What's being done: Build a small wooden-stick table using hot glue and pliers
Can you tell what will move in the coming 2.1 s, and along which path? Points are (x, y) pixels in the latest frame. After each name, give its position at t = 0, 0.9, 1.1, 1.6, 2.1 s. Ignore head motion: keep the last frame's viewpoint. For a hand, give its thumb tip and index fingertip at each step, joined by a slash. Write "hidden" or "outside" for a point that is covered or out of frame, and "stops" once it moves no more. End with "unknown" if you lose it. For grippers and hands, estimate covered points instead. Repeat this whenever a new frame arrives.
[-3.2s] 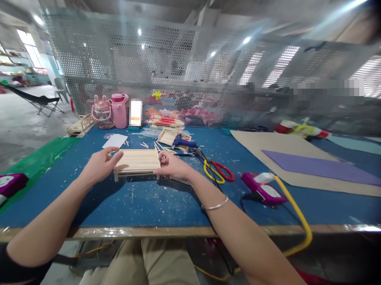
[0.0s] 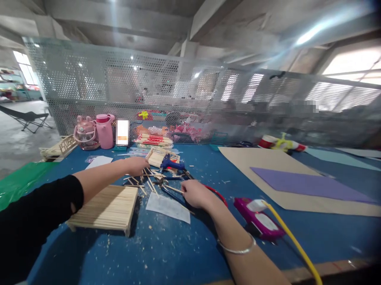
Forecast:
left hand: (141, 174)/(149, 171) (130, 171)/(132, 174) (126, 172)/(128, 174) (130, 171)/(132, 171) (133, 173)/(132, 175)
right hand: (187, 193)/(183, 197) (176, 197)/(176, 199) (174, 193)/(174, 195) (181, 196)/(181, 199) (183, 204)/(183, 206)

